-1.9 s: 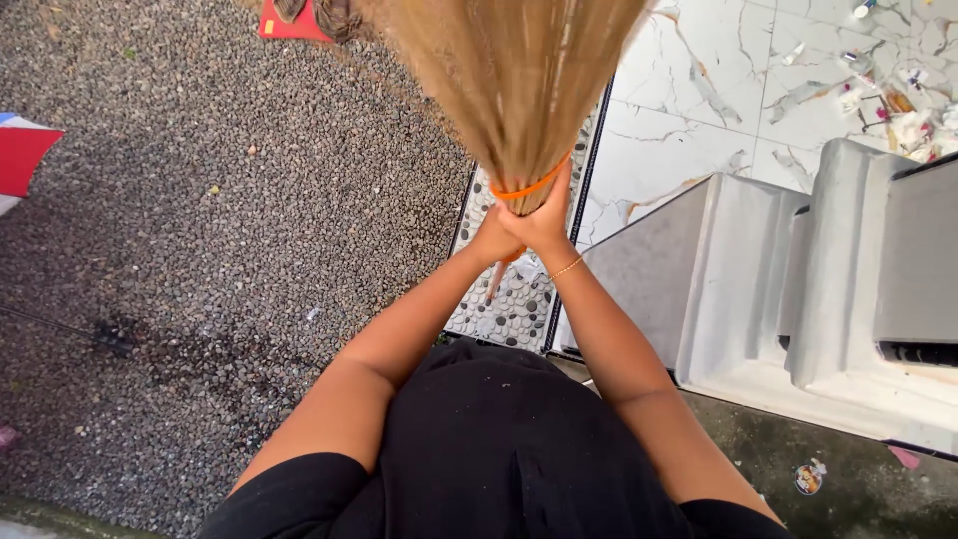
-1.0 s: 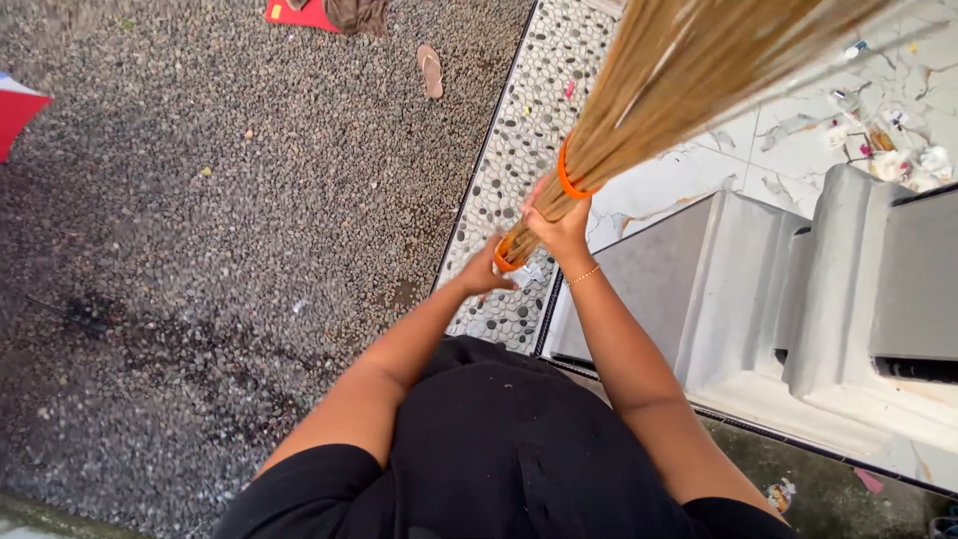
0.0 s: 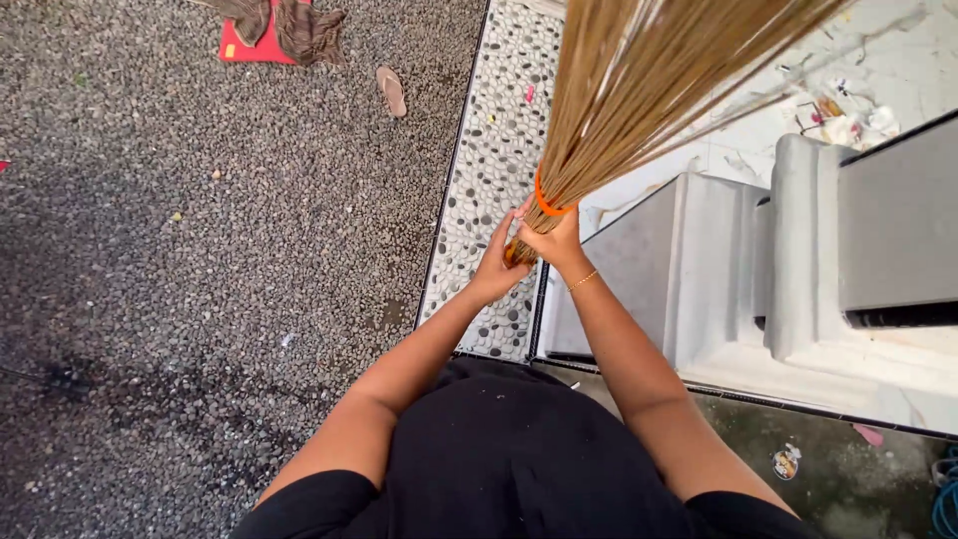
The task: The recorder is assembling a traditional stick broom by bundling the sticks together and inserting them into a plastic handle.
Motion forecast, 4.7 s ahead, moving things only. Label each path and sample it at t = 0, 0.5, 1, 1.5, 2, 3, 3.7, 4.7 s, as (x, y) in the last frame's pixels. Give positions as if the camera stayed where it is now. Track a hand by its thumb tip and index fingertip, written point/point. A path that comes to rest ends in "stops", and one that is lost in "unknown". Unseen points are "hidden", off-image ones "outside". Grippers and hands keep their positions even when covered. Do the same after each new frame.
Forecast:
bundle of broom sticks with orange ring: (621, 108) (633, 121) (683, 158) (644, 132) (608, 121) (597, 101) (614, 103) (600, 98)
orange plastic broom handle: (512, 259) (518, 251) (499, 283) (503, 268) (512, 268) (506, 268) (510, 263) (497, 258)
left hand: (530, 272)/(513, 213) (548, 257)/(541, 221) (550, 246)/(541, 207) (528, 242)/(522, 206) (525, 235)/(525, 209) (522, 225)/(518, 199) (523, 219)/(516, 200) (513, 206)/(503, 191)
right hand: (513, 220)/(526, 203) (529, 219)/(568, 164) (531, 218)/(545, 191) (509, 221)/(539, 169) (525, 232)/(541, 193) (533, 219)/(548, 192) (535, 212)/(552, 198) (524, 203)/(542, 184)

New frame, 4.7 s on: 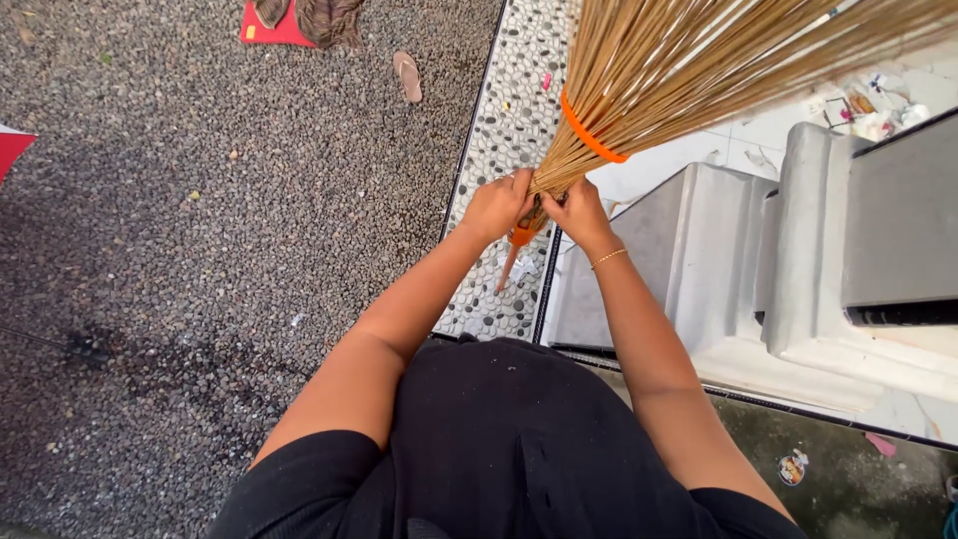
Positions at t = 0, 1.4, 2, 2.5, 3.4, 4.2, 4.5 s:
bundle of broom sticks with orange ring: (629, 87) (607, 67) (614, 63) (592, 59) (585, 84) (466, 90) (272, 40)
orange plastic broom handle: (515, 249) (515, 246) (523, 240) (526, 233) (514, 270) (494, 282) (465, 212)
left hand: (534, 196)/(524, 180) (536, 203)/(524, 170) (535, 194)/(527, 181) (530, 197)/(527, 171) (545, 255)/(518, 208) (534, 216)/(519, 199) (436, 112)/(412, 101)
right hand: (545, 193)/(564, 174) (539, 186)/(553, 158) (533, 186)/(570, 160) (520, 188)/(559, 155) (540, 203)/(559, 166) (489, 230)/(509, 167) (523, 258)/(534, 220)

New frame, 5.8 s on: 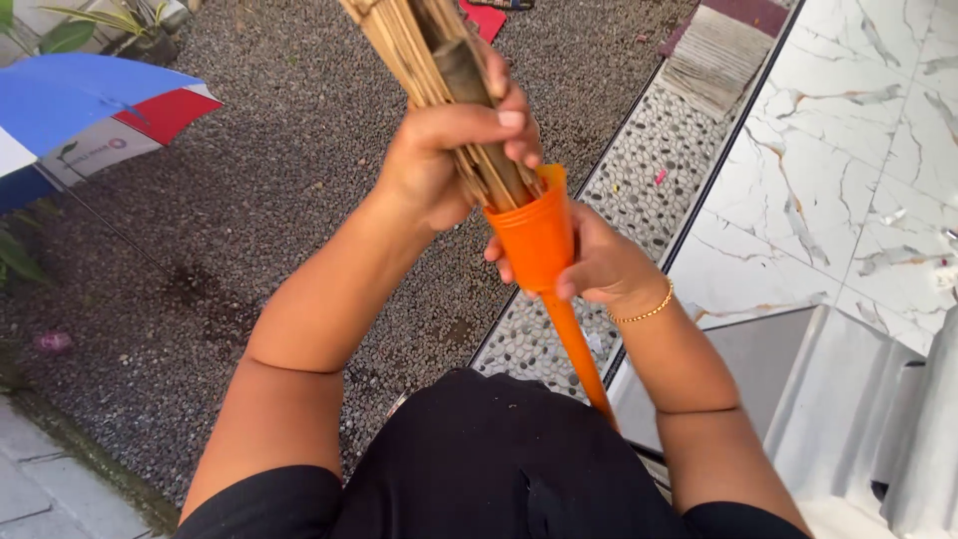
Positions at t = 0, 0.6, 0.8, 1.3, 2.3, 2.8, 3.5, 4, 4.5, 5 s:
bundle of broom sticks with orange ring: (434, 67) (387, 9) (392, 1) outside (754, 313) outside outside outside outside outside
orange plastic broom handle: (554, 292) (488, 254) (476, 226) (480, 243) (579, 474) outside outside outside outside outside
left hand: (518, 126)/(493, 95) (504, 175)/(484, 148) (495, 146)/(479, 120) (498, 176)/(487, 138) (670, 478)/(681, 459) outside outside outside outside outside
right hand: (557, 293)/(495, 219) (479, 236)/(470, 188) (441, 208)/(481, 120) (486, 227)/(459, 215) (595, 499)/(695, 401) outside outside outside outside outside

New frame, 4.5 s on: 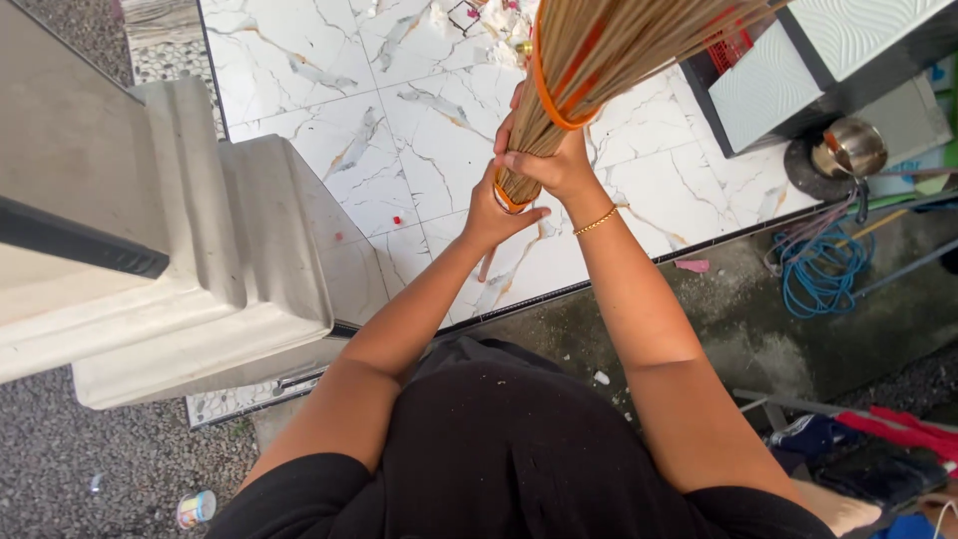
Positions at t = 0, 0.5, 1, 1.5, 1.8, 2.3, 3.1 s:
bundle of broom sticks with orange ring: (581, 75) (587, 42) (489, 29) (511, 31) (531, 38) (552, 28) (511, 42)
orange plastic broom handle: (495, 240) (500, 227) (502, 206) (516, 210) (516, 220) (515, 221) (500, 174)
left hand: (549, 209)/(517, 157) (533, 199)/(523, 167) (528, 135)/(468, 67) (532, 150)/(509, 75) (539, 171)/(513, 80) (524, 153)/(513, 110) (495, 138)/(484, 114)
right hand: (504, 158)/(513, 110) (525, 154)/(514, 118) (549, 57)/(525, 35) (527, 132)/(518, 62) (529, 161)/(512, 104) (520, 151)/(535, 107) (489, 131)/(520, 114)

